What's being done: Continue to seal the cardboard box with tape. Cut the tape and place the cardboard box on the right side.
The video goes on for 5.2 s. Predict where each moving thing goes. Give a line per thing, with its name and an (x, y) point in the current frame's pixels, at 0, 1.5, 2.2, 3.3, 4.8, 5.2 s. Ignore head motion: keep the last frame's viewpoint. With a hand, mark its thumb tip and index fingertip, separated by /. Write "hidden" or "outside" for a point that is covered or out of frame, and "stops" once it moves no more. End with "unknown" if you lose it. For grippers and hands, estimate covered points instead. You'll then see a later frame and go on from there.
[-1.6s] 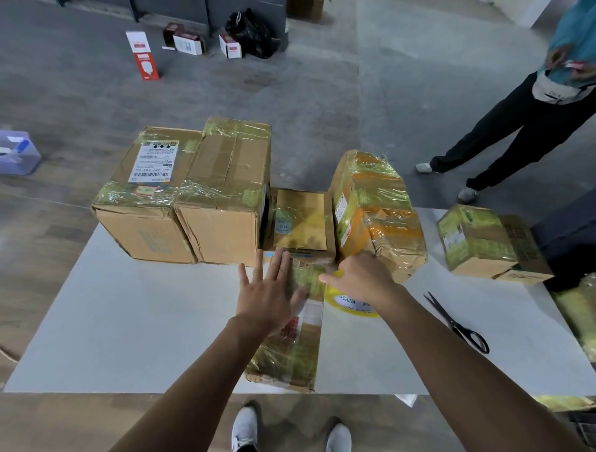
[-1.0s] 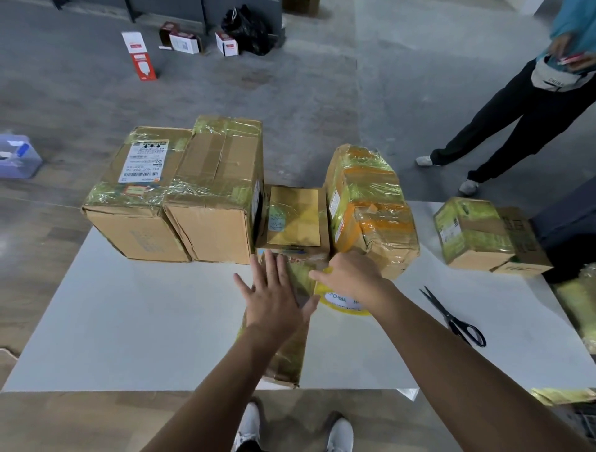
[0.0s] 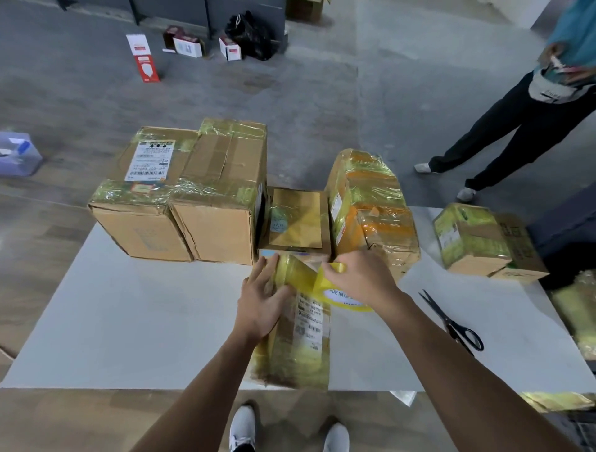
small taped cardboard box with red-and-white stripe: (293, 326) (273, 324) (274, 325) (260, 317) stops
yellow tape roll: (343, 290) (318, 276) (347, 296) (339, 315) (350, 313) (350, 313)
black-handled scissors: (450, 323) (450, 323) (450, 323) (450, 323) (456, 323) (437, 317)
left hand: (292, 287)/(278, 253) (290, 293)/(276, 257) (292, 296)/(288, 262) (309, 310)/(324, 278) (469, 322)/(453, 321) (430, 307)/(415, 308)
right hand: (325, 260)/(345, 280) (308, 252)/(340, 265) (327, 273)/(350, 287) (336, 287)/(347, 306) (461, 336)/(460, 314) (443, 336)/(434, 330)

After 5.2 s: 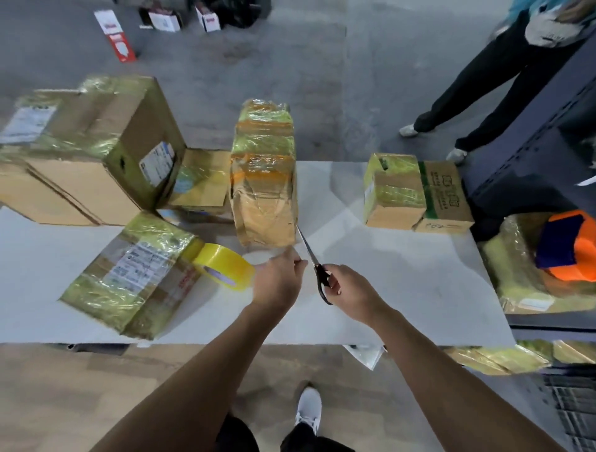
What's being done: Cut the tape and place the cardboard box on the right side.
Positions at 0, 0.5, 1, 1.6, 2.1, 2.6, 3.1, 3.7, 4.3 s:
small taped cardboard box with red-and-white stripe: (138, 274) (138, 274) (134, 264) (128, 250) (136, 241) stops
yellow tape roll: (224, 266) (223, 267) (213, 281) (179, 305) (174, 308) (171, 311) (173, 312) (170, 313) (167, 315)
black-handled scissors: (318, 267) (226, 241) (207, 260) (208, 259) (216, 266) (217, 266) (207, 268) (204, 268) (208, 271)
left hand: (304, 256)/(295, 258) (196, 257)/(197, 269) (197, 262)/(192, 267) (173, 283)/(173, 282) (170, 283)/(171, 281) (168, 284)/(173, 281) (169, 285)/(173, 283) (168, 287)/(174, 285) (167, 286)/(174, 279)
right hand: (326, 287)/(319, 281) (243, 255)/(233, 245) (211, 281)/(214, 268) (222, 264)/(221, 270) (227, 271)/(226, 277) (223, 271)/(230, 277) (210, 273)/(215, 277) (208, 273)/(215, 276) (216, 277)/(212, 280)

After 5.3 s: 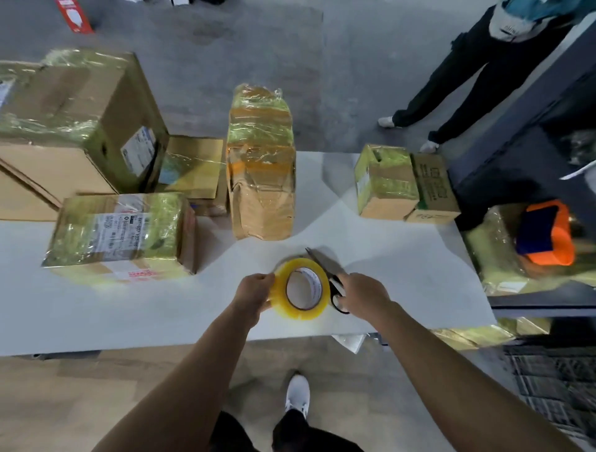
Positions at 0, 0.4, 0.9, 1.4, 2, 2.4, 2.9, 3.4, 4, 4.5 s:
small taped cardboard box with red-and-white stripe: (123, 237) (123, 237) (123, 237) (119, 235) (160, 285) (164, 288) (172, 291) stops
black-handled scissors: (329, 279) (319, 265) (328, 276) stops
left hand: (273, 275)/(278, 285) (274, 270)/(276, 283) (213, 237)/(222, 248) (131, 214)/(146, 221) (149, 234)/(138, 238) (150, 225)/(140, 250) (149, 233)/(148, 260) (147, 223)/(156, 230) (127, 226)/(147, 244) (118, 227)/(133, 235)
right hand: (336, 292)/(338, 276) (333, 275)/(330, 270) (242, 241)/(246, 240) (144, 241)/(184, 233) (152, 241)/(175, 226) (167, 234)/(177, 226) (186, 216)/(183, 225) (154, 212)/(173, 212) (151, 218)/(180, 225) (153, 219)/(197, 227)

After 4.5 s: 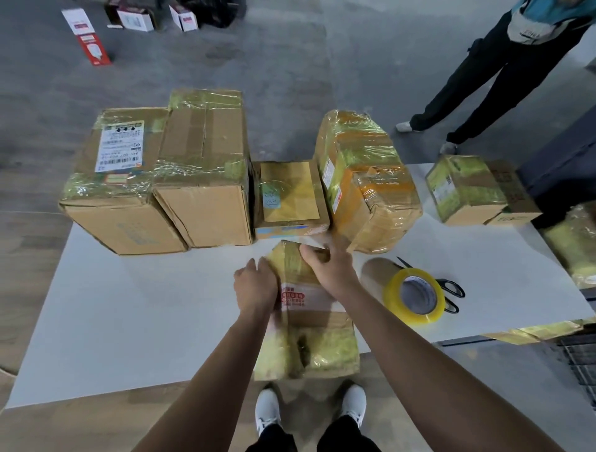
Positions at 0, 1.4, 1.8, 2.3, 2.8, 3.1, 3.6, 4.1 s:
small taped cardboard box with red-and-white stripe: (305, 312) (314, 246) (367, 211) (456, 154) (458, 170) (434, 178) (413, 188) (418, 191)
left hand: (260, 255)/(261, 261) (268, 181)/(287, 196) (337, 141)/(338, 155) (466, 132)/(441, 130) (489, 176)/(479, 150) (456, 181)/(438, 155) (427, 187)/(422, 184) (450, 164)/(432, 167)
right hand: (298, 244)/(316, 248) (326, 193)/(336, 184) (410, 154)/(398, 156) (536, 99)/(488, 120) (516, 127)/(497, 146) (484, 151)/(476, 162) (459, 161)/(452, 165) (456, 146)/(453, 144)

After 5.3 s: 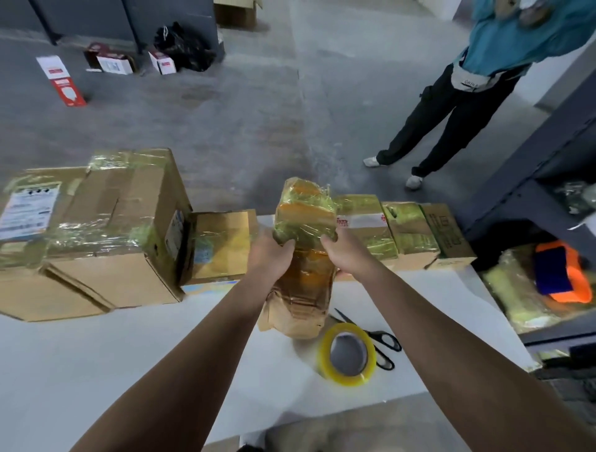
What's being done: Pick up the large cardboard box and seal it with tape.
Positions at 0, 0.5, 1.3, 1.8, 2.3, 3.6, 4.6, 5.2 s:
large crumpled cardboard box with orange tape: (301, 258) (294, 307) (301, 370) (290, 402) (248, 398) (245, 405) (254, 377) (254, 377)
left hand: (291, 238)/(284, 235) (280, 295)/(273, 289) (277, 338)/(244, 319) (256, 351)/(240, 339) (191, 355)/(201, 329) (182, 367)/(195, 385) (297, 327)/(286, 290) (316, 334)/(311, 306)
right hand: (322, 232)/(336, 225) (319, 276)/(332, 274) (317, 325)/(335, 335) (307, 340)/(331, 378) (272, 339)/(289, 321) (262, 346)/(270, 305) (316, 315)/(320, 292) (362, 345)/(361, 325)

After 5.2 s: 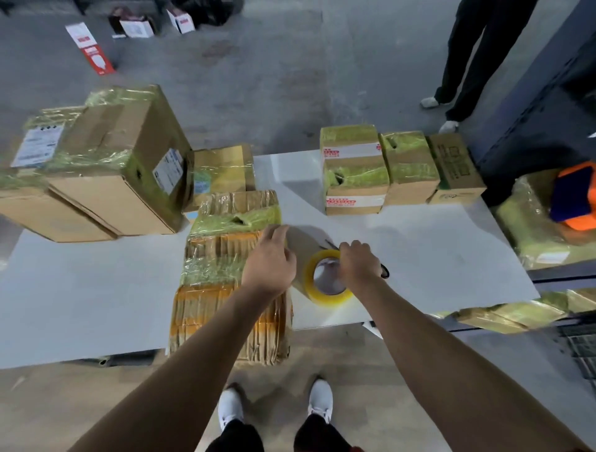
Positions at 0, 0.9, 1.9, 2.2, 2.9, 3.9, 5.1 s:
yellow tape roll: (329, 277) (266, 210) (226, 207) (230, 194) (230, 199) (192, 198) (198, 197)
left hand: (287, 248)/(286, 224) (240, 186)/(258, 174) (205, 194)/(216, 199) (219, 193)/(216, 198) (204, 209)/(201, 212) (190, 230)/(181, 233) (196, 215)/(198, 224)
right hand: (345, 269)/(346, 251) (298, 192)/(286, 177) (236, 168)/(242, 196) (245, 159)/(265, 188) (227, 170)/(258, 185) (196, 182)/(218, 184) (197, 181)/(223, 185)

